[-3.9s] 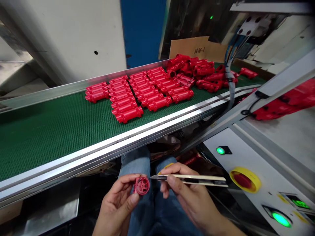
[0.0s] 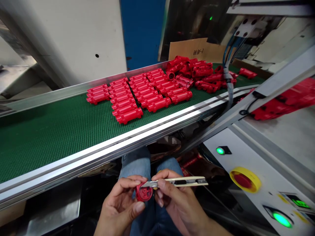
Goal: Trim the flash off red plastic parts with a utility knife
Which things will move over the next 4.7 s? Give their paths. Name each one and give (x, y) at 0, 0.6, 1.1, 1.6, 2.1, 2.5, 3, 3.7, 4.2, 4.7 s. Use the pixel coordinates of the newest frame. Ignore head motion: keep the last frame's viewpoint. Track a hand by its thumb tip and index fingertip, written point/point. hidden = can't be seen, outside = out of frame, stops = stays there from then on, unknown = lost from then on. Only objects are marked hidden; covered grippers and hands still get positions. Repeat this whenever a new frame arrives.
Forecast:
red plastic tube part: (144, 193) (143, 191) (143, 192) (142, 189) (141, 190) (141, 194) (141, 193) (131, 206) (129, 206) (132, 204)
cream utility knife: (176, 183) (177, 181) (173, 181) (186, 213) (182, 215) (180, 218) (198, 197) (185, 199) (178, 199) (174, 187)
left hand: (146, 200)/(139, 186) (146, 196)/(138, 185) (146, 196)/(138, 185) (144, 193)/(138, 183) (143, 194)/(138, 183) (142, 195)/(139, 183) (137, 191)/(138, 182) (131, 183)/(141, 199) (127, 182)/(139, 197) (129, 185)/(140, 198)
right hand: (160, 182)/(154, 184) (161, 178)/(154, 180) (158, 180)/(152, 181) (157, 209)/(151, 194) (152, 208)/(147, 198) (153, 208)/(144, 201) (163, 190)/(160, 183) (152, 216)/(146, 210) (151, 219)/(148, 207) (156, 188)/(151, 194)

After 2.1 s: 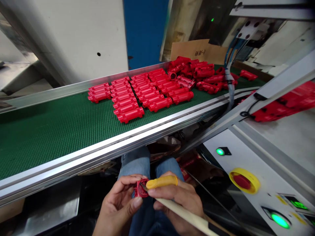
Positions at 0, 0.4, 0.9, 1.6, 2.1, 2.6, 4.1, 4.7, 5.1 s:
red plastic tube part: (142, 189) (141, 193) (142, 192) (131, 205) (129, 204) (133, 203) (133, 200) (133, 205) (131, 192)
cream utility knife: (183, 214) (181, 217) (199, 197) (186, 198) (179, 198) (175, 186) (172, 185) outside (207, 206)
left hand: (144, 192)/(139, 182) (143, 194)/(140, 182) (138, 190)/(139, 181) (132, 182)/(141, 198) (128, 181)/(139, 196) (130, 184)/(140, 196) (136, 182)/(138, 194) (144, 181)/(135, 207) (126, 174)/(136, 185)
right hand: (153, 207)/(149, 196) (154, 207)/(145, 200) (164, 189)/(161, 182) (153, 214)/(148, 209) (152, 217)/(149, 205) (157, 187)/(152, 193) (154, 186)/(151, 193) (144, 204)/(152, 212) (149, 224)/(155, 234)

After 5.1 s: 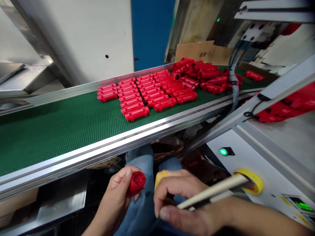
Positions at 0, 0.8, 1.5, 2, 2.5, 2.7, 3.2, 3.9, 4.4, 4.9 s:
red plastic tube part: (136, 184) (144, 182) (142, 181) (135, 192) (138, 197) (138, 197) (137, 195) (138, 198) (139, 187) (139, 194)
cream utility knife: (207, 195) (168, 179) (167, 191) (197, 204) (187, 204) (187, 204) (182, 210) (184, 218) (192, 198) (197, 196)
left hand: (132, 167)/(141, 178) (146, 183)/(150, 173) (148, 180)/(149, 171) (133, 172)/(144, 186) (137, 172)/(144, 191) (138, 172)/(145, 191) (132, 173)/(142, 189) (139, 173)/(145, 190) (138, 170)/(141, 186) (139, 170)/(145, 190)
right hand: (154, 209)/(159, 219) (139, 192)/(156, 191) (153, 186)/(151, 191) (159, 191)/(152, 181) (151, 207)/(145, 193) (151, 206)/(144, 192) (151, 201)/(145, 189) (154, 196)/(147, 196) outside (155, 184)/(149, 182)

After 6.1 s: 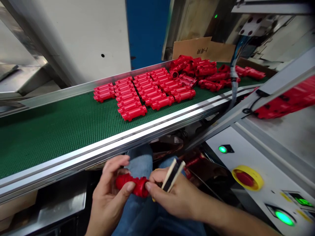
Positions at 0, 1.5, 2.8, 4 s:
cream utility knife: (170, 178) (184, 215) (191, 214) (178, 217)
left hand: (134, 179)/(130, 163) (131, 170)/(130, 162) stops
right hand: (144, 188)/(156, 200) (159, 206)/(152, 205) (152, 208)/(145, 207) (158, 198)/(147, 195)

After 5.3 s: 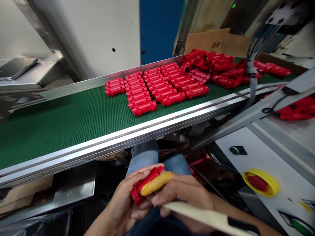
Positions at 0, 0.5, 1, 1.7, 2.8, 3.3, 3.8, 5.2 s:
red plastic tube part: (146, 183) (138, 171) (137, 172) (135, 174) (139, 172) (137, 171) (137, 171) (147, 178)
cream utility knife: (206, 218) (193, 205) (191, 209) (190, 209) (198, 170) (203, 202) (186, 209) (196, 199)
left hand: (149, 168)/(159, 166) (140, 170)/(128, 163) (145, 176)/(129, 170) (136, 175)/(126, 171) (138, 170)/(128, 166) (136, 168)/(127, 163) (136, 167)/(126, 163) (145, 176)/(140, 170)
right hand: (162, 212)/(156, 213) (165, 192)/(160, 184) (165, 194)/(158, 185) (166, 194)/(158, 185) (168, 169)/(166, 167) (164, 187)/(160, 181) (166, 193)/(154, 190) (161, 178)/(155, 173)

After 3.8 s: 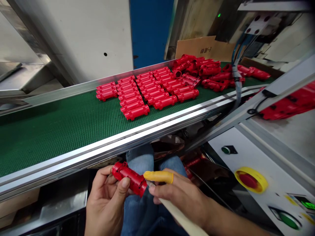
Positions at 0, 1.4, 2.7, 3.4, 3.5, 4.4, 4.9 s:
red plastic tube part: (129, 179) (141, 185) (144, 188) (144, 189) (143, 188) (143, 183) (139, 184)
cream utility knife: (180, 216) (188, 205) (198, 193) (195, 193) (196, 195) (194, 191) (196, 202)
left hand: (129, 175)/(118, 172) (138, 184)/(134, 177) (141, 185)/(138, 177) (142, 185)/(136, 177) (144, 186)/(137, 177) (146, 185)/(137, 174) (140, 183)/(131, 174)
right hand: (159, 200)/(147, 199) (155, 185)/(148, 181) (158, 183)/(154, 180) (157, 181)/(151, 179) (157, 182)/(151, 180) (157, 179)/(152, 178) (158, 188)/(152, 185)

